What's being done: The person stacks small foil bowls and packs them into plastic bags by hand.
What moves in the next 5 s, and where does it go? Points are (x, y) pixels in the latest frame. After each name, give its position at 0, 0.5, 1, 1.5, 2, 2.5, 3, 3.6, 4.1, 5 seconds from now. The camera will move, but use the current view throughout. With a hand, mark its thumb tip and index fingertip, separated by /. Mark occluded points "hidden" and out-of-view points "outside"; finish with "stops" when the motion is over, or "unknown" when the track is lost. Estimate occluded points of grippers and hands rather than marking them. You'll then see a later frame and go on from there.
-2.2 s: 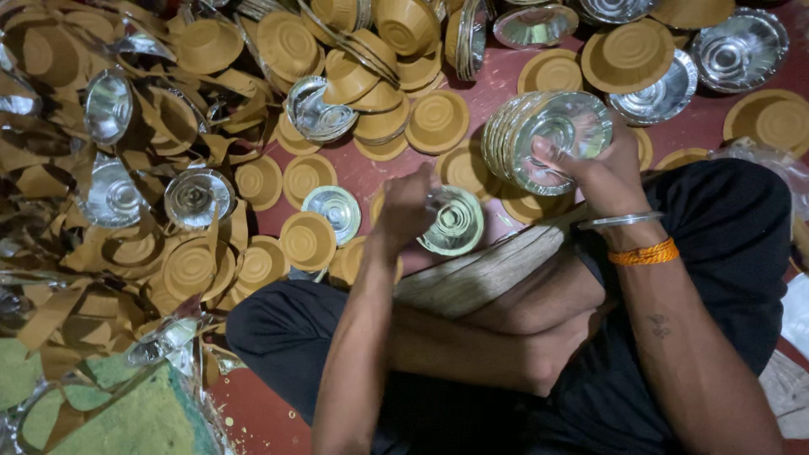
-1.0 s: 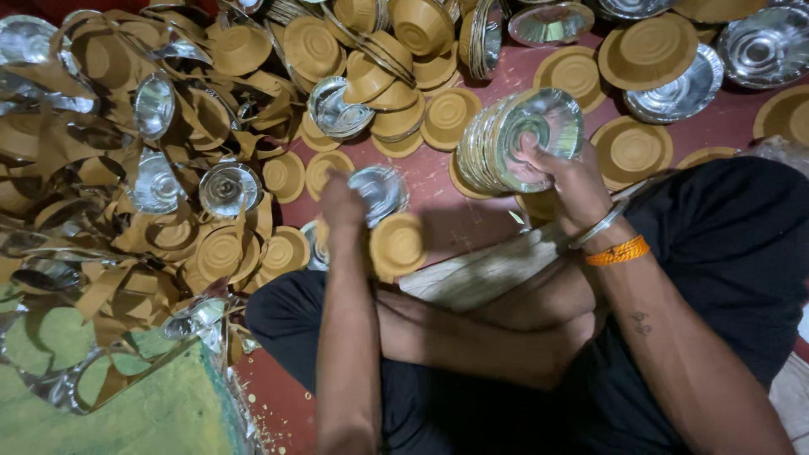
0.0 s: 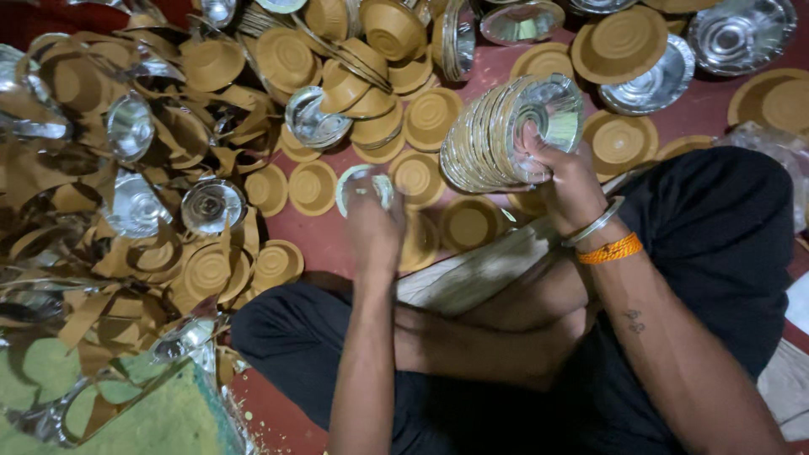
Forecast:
tall stack of foil bowls: (512, 133) (535, 114) (545, 103) (607, 82) (641, 66) (643, 61) (621, 61) (646, 53) (714, 43) (513, 96)
small brown-backed bowl: (470, 224) (470, 224) (470, 224) (470, 224) (539, 175) hidden hidden hidden hidden hidden
small brown-backed bowl: (412, 241) (412, 241) (400, 210) (438, 174) hidden hidden hidden hidden hidden hidden
small brown-backed bowl: (417, 178) (417, 178) (417, 178) (417, 178) (417, 178) (536, 174) hidden hidden hidden hidden
small brown-backed bowl: (434, 119) (434, 119) (434, 119) (434, 119) (434, 119) (434, 119) (434, 119) (482, 155) (485, 150) hidden
left hand: (398, 195)/(376, 169) (397, 205)/(399, 183) (430, 234)/(379, 199) (451, 187)/(416, 158) (475, 221)/(463, 160) (511, 217)/(496, 149) (476, 154)/(448, 84) (506, 181)/(471, 123) (502, 170)/(470, 117) (425, 119)/(466, 97)
right hand: (531, 124)/(518, 119) (549, 111)/(541, 107) (562, 99)/(552, 102) (628, 81)/(603, 79) (664, 65)/(639, 55) (651, 62)/(633, 66) (653, 74)/(626, 65) (697, 63)/(662, 42) (727, 43)/(736, 48) (549, 158)/(539, 136)

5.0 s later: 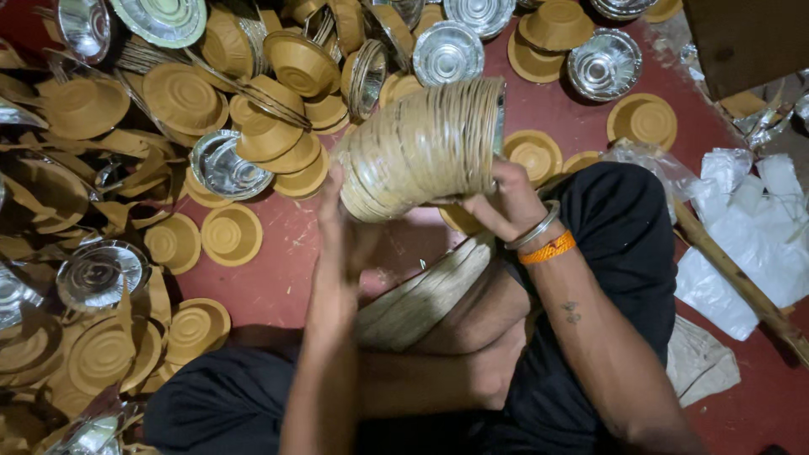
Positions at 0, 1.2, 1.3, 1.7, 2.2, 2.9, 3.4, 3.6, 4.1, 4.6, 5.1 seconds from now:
tall stack of foil bowls: (423, 145) (591, 59) (594, 61) (504, 90) (448, 171) (526, 107) (549, 82) stops
medium stack of foil bowls: hidden hidden hidden hidden hidden hidden (384, 185) (372, 193) (353, 188) (339, 192) (339, 189)
small brown-backed bowl: (531, 157) (503, 148) (501, 147) (413, 208) hidden hidden hidden hidden hidden hidden hidden
left hand: (339, 169)/(375, 143) (525, 174)/(515, 138) (513, 175)/(504, 142) (417, 193)/(407, 160) (352, 212)/(352, 179) (385, 208)/(360, 187) (408, 229)/(341, 169) (401, 231)/(336, 166) (379, 217)/(293, 172) (352, 203)/(274, 171) (351, 205)/(272, 172)
right hand: (462, 195)/(448, 175) (662, 76)/(607, 46) (666, 75)/(607, 47) (577, 114)/(524, 86) (474, 210)/(459, 200) (511, 126)/(530, 96) (429, 176)/(426, 154) (437, 190)/(413, 173) (432, 208)/(415, 196) (415, 220)/(404, 212) (430, 216)/(396, 183)

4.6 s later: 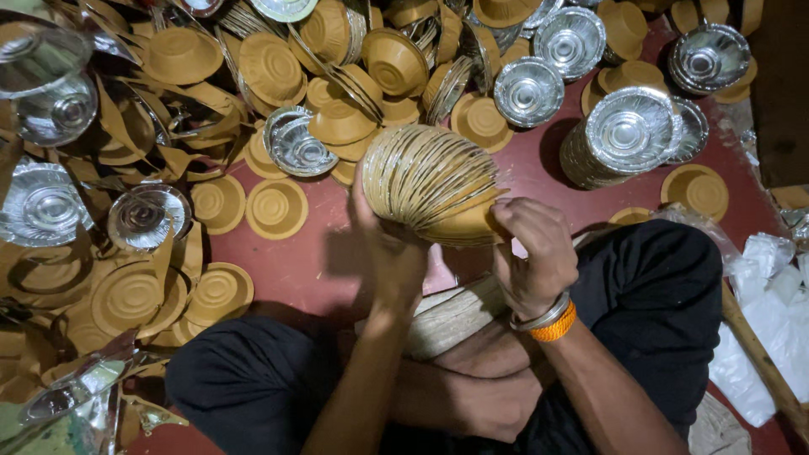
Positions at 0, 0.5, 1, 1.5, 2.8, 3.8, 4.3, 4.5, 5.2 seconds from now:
medium stack of foil bowls: (432, 185) (433, 182) (432, 182) (429, 182) (425, 203) (348, 200) stops
clear plastic bag: (695, 227) (695, 227) (695, 227) (695, 227) (695, 227) (711, 154) (461, 214) (469, 227) (481, 195)
left hand: (436, 199)/(372, 150) (440, 200)/(371, 151) (438, 202)/(373, 153) (434, 209)/(368, 155) (407, 205)/(356, 174) (454, 196)/(451, 184) (454, 204)/(450, 195) unknown
right hand: (497, 229)/(501, 218) (510, 229)/(499, 189) (508, 221)/(495, 182) (501, 227)/(498, 191) (484, 224)/(491, 204) (660, 198)/(693, 175) (524, 210)/(543, 156) (481, 216)/(481, 201) (556, 182)/(554, 176)

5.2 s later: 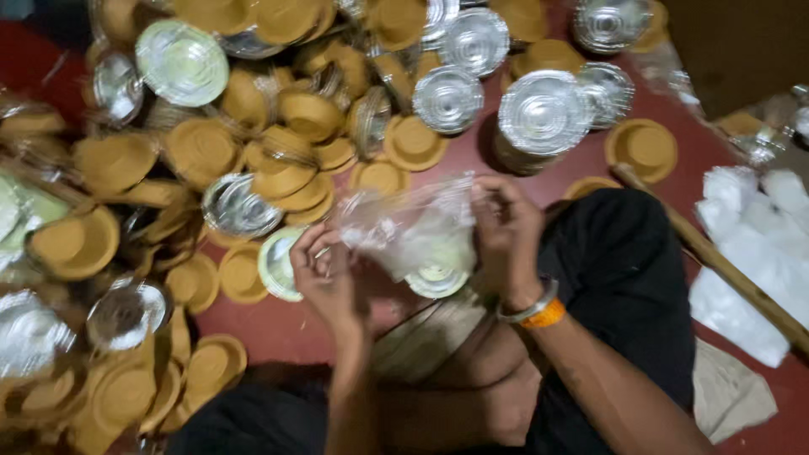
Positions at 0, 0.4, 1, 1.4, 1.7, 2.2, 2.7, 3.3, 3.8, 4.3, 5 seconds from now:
short stack of foil bowls: (439, 268) (439, 268) hidden hidden hidden (413, 241) (391, 236) (402, 253) (401, 243) (433, 291) (412, 277)
clear plastic bag: (407, 227) (414, 246) (408, 273) (391, 290) (432, 256) (402, 247) (400, 242) (404, 256) (395, 249) (421, 281) (397, 281)
left hand: (334, 237)/(320, 230) (344, 225)/(358, 207) (345, 230)/(360, 240) (325, 229)/(336, 238) (367, 245)/(387, 246) (350, 234)/(365, 232) (381, 257)/(367, 272) (380, 267)/(363, 263) (363, 243)/(377, 250) (413, 262)/(406, 249) (381, 240)/(381, 249)
right hand: (469, 200)/(468, 194) (453, 217)/(450, 215) (469, 197)/(461, 236) (418, 272)/(417, 289) (475, 192)/(452, 204) (425, 238)/(414, 196) (461, 237)/(449, 225) (437, 236)/(435, 196) (428, 250)/(422, 241) (418, 252)/(413, 247) (422, 272)/(410, 258)

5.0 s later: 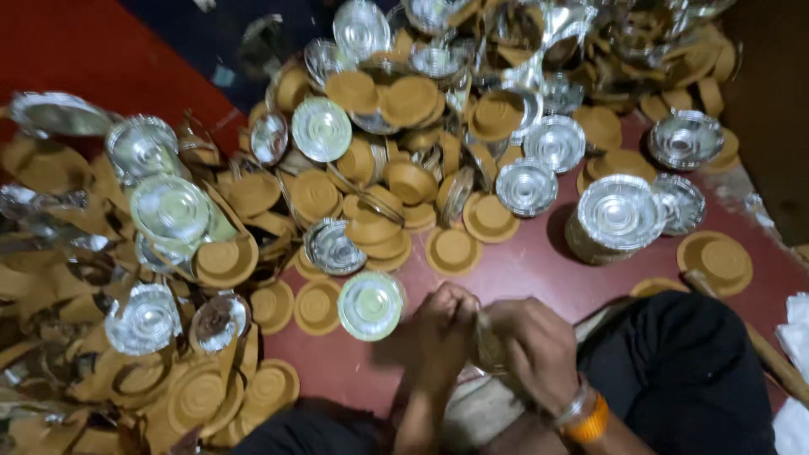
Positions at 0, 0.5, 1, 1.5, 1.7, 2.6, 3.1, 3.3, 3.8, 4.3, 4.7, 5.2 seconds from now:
medium stack of foil bowls: (370, 305) (370, 305) (370, 305) (370, 305) (370, 305) (454, 304) (435, 293) (423, 293) (415, 295) stops
short stack of foil bowls: (487, 341) (503, 336) (500, 350) (517, 328) (704, 357) hidden hidden hidden hidden hidden hidden hidden
clear plastic bag: (485, 335) (499, 317) (500, 333) (514, 332) (696, 359) hidden hidden hidden hidden hidden hidden hidden
left hand: (468, 299)/(466, 308) (493, 308)/(484, 311) (487, 310)/(486, 303) (476, 327)/(473, 323) (486, 321)/(472, 311) (453, 305)/(426, 281) (460, 327)/(400, 276) (440, 315)/(384, 274) (436, 312)/(380, 274) (440, 312)/(380, 274) stops
right hand: (506, 334)/(498, 318) (499, 300)/(492, 286) (490, 321)/(484, 310) (527, 341)/(535, 291) outside (481, 300)/(485, 279) (499, 318)/(494, 306) (497, 327)/(485, 305) (492, 329)/(477, 299) (489, 324)/(474, 294) (486, 329)/(480, 299) (491, 323)/(482, 304)

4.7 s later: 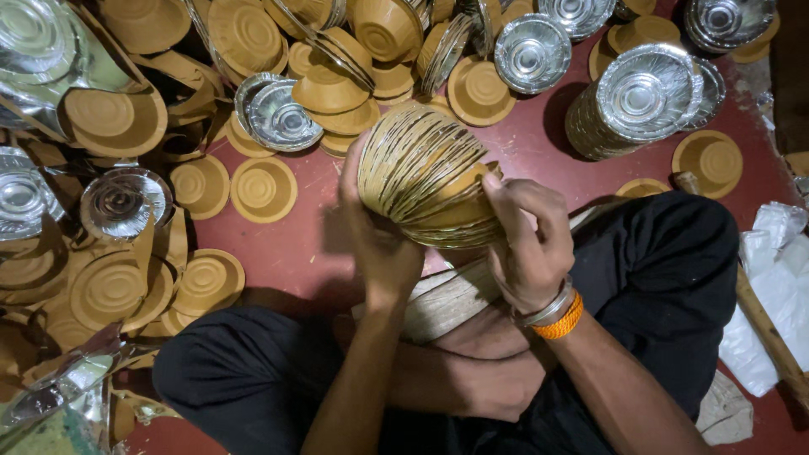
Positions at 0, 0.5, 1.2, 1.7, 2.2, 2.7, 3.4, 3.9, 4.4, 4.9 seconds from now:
medium stack of foil bowls: (430, 176) (433, 175) (373, 186) (321, 198) stops
wooden stick: (753, 301) (753, 301) (753, 301) (789, 289) outside outside stops
thin white plastic bag: hidden hidden hidden outside outside outside outside (652, 294) (488, 254) (562, 235)
left hand: (445, 203)/(363, 143) (444, 195)/(369, 144) (378, 191)/(351, 164) (437, 170)/(420, 136) (425, 162)/(419, 148) (431, 165)/(420, 151) (432, 167)/(423, 154) (538, 255)/(548, 246) (472, 215)/(469, 197) (473, 214)/(476, 234)
right hand: (494, 222)/(501, 185) (500, 215)/(501, 192) (485, 209)/(485, 182) (757, 321)/(787, 330) outside (801, 315)/outside (784, 323)/outside (622, 316)/(630, 301) (508, 234)/(508, 232) (660, 223)/(651, 225)

